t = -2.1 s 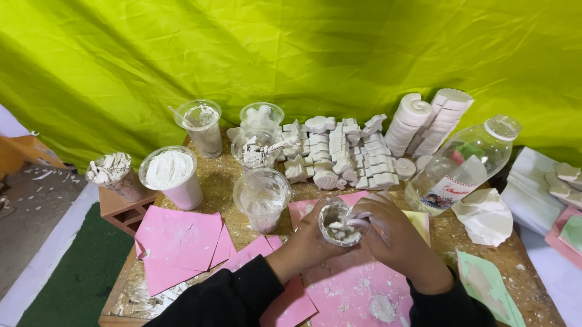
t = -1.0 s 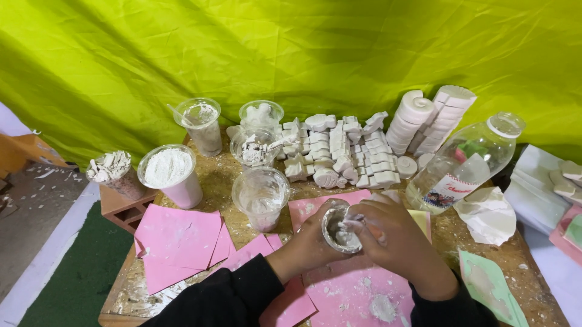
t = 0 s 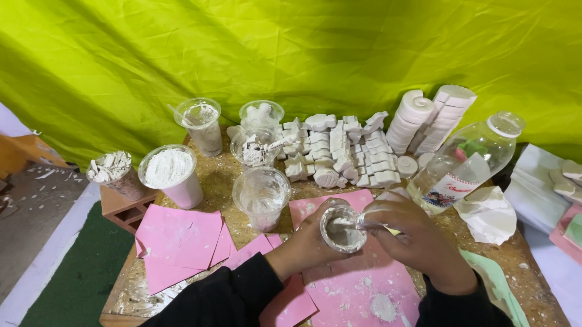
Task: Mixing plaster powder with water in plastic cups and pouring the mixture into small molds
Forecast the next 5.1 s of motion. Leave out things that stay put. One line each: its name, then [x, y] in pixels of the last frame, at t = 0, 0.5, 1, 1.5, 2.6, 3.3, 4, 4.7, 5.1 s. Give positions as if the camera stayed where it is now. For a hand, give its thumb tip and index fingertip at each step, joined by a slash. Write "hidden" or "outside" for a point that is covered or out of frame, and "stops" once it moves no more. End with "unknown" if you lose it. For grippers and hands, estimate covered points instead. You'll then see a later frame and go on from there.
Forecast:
plaster-coated plastic spoon: [362, 224] [357, 224] [353, 224] [362, 217] [349, 234] [346, 230] [349, 230] [356, 220] [350, 224]
left hand: [360, 254]/[351, 207] [359, 255]/[352, 208] [356, 248]/[349, 205] [354, 247]/[345, 202] [356, 248]/[348, 205] [359, 253]/[352, 207] [356, 252]/[354, 205] [359, 256]/[354, 209] [359, 254]/[341, 195]
right hand: [366, 226]/[363, 228] [353, 227]/[355, 229] [351, 224]/[351, 223] [363, 219]/[367, 216] [346, 232]/[346, 232] [346, 233]/[347, 237] [350, 231]/[346, 228] [354, 222]/[354, 221] [342, 232]/[346, 229]

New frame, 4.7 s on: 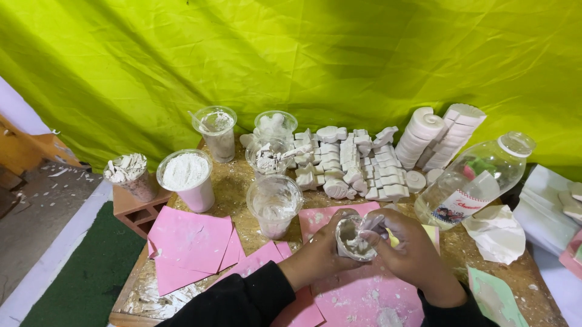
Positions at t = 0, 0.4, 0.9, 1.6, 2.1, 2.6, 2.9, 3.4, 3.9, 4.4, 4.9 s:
small plastic cup of wet plaster: [356, 239] [351, 238] [355, 240] [361, 248] [356, 248] [356, 248] [356, 243] [355, 244] [360, 248] [363, 250] [364, 252]
plaster-coated plastic spoon: [366, 231] [360, 234] [372, 226] [365, 231] [357, 240] [359, 236] [365, 236] [359, 238] [363, 231] [375, 231] [373, 237]
left hand: [368, 266]/[363, 219] [367, 264]/[350, 205] [368, 265]/[361, 220] [369, 272]/[369, 222] [366, 277]/[367, 224] [365, 275]/[367, 224] [365, 271]/[363, 219] [364, 272]/[363, 220] [369, 273]/[369, 222] [373, 280]/[373, 226] [379, 283]/[378, 225]
right hand: [364, 232]/[363, 231] [352, 241]/[356, 239] [371, 231]/[370, 223] [363, 230]/[367, 236] [363, 242]/[358, 242] [364, 237]/[360, 236] [365, 237]/[364, 231] [360, 239]/[362, 240] [372, 232]/[363, 236] [375, 234]/[371, 225] [373, 231]/[365, 225]

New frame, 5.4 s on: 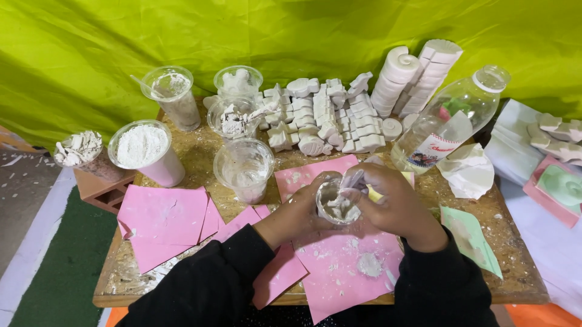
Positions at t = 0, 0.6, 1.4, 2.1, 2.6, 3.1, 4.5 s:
plaster-coated plastic spoon: [346, 189] [371, 164] [366, 169] [365, 171] [365, 169] [377, 167] [375, 177]
left hand: [355, 231]/[351, 177] [337, 237]/[341, 184] [339, 236]/[338, 204] [342, 234]/[336, 203] [339, 232]/[339, 197] [336, 235]/[330, 203] [323, 188]/[329, 189]
right hand: [341, 191]/[335, 185] [377, 160]/[376, 149] [371, 165]/[372, 155] [369, 164]/[368, 157] [374, 165]/[374, 159] [393, 155]/[393, 150] [385, 169]/[396, 162]

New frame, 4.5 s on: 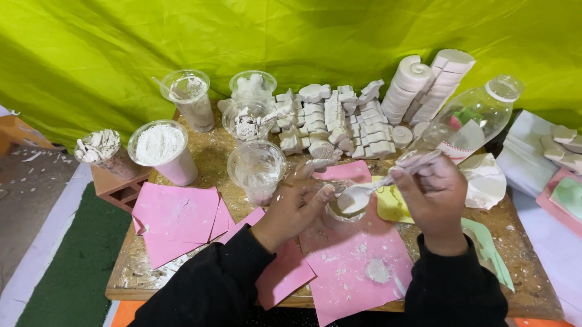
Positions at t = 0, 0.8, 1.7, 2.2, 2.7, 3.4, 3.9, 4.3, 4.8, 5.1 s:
small plastic cup of wet plaster: [346, 207] [346, 207] [346, 207] [346, 207] [344, 202] [341, 205] [338, 200] [340, 200] [336, 192] [337, 193]
plaster-coated plastic spoon: [385, 182] [373, 181] [372, 184] [371, 186] [378, 202] [355, 210] [351, 205] [356, 194] [354, 195] [350, 198]
left hand: [333, 191]/[338, 193] [325, 171]/[331, 206] [321, 165]/[335, 180] [339, 234]/[322, 211] [349, 229]/[349, 178] [353, 228]/[349, 177] [354, 224]/[347, 174] [355, 219]/[345, 171] [351, 213]/[336, 167] [348, 212]/[337, 169]
right hand: [395, 174]/[406, 167] [382, 168]/[387, 167] [379, 179]/[383, 174] [378, 183]/[380, 179] [390, 218]/[395, 206] [350, 216]/[353, 222] [348, 202]/[348, 202] [350, 193]/[355, 195] [350, 197]/[354, 199] [349, 201]/[350, 202]

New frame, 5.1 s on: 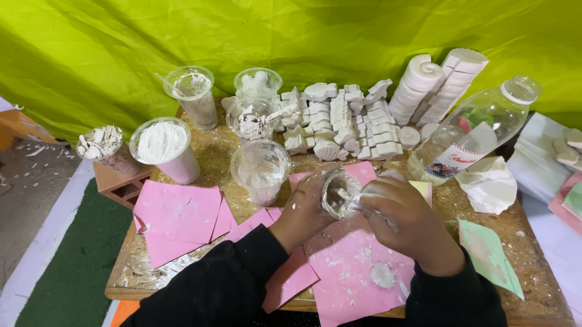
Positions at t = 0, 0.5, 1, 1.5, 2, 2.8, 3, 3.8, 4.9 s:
left hand: [352, 215]/[341, 171] [357, 216]/[347, 179] [355, 215]/[350, 180] [349, 207]/[347, 179] [350, 211]/[349, 182] [352, 209]/[348, 179] [352, 211]/[349, 180] [347, 207]/[345, 178] [353, 210]/[348, 175]
right hand: [354, 205]/[356, 206] [349, 195]/[355, 205] [353, 205]/[356, 212] [356, 201]/[362, 204] [358, 201]/[362, 207] [362, 209]/[360, 214] [348, 205]/[349, 211] [354, 216]/[349, 213] [354, 192]/[346, 193]

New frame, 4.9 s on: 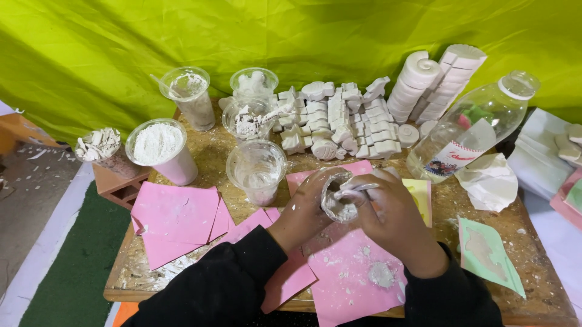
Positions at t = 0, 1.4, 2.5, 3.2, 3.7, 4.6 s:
small plastic cup of wet plaster: [340, 199] [338, 199] [326, 188] [327, 188] [325, 186] [325, 183]
plaster-coated plastic spoon: [351, 192] [349, 194] [361, 193] [362, 186] [374, 187] [376, 175]
left hand: [351, 209]/[345, 174] [347, 209]/[343, 173] [344, 206]/[332, 177] stops
right hand: [350, 191]/[343, 192] [346, 194]/[339, 194] [376, 205]/[380, 209] [369, 198]/[377, 189] [391, 193]/[397, 193] [393, 186]/[405, 174]

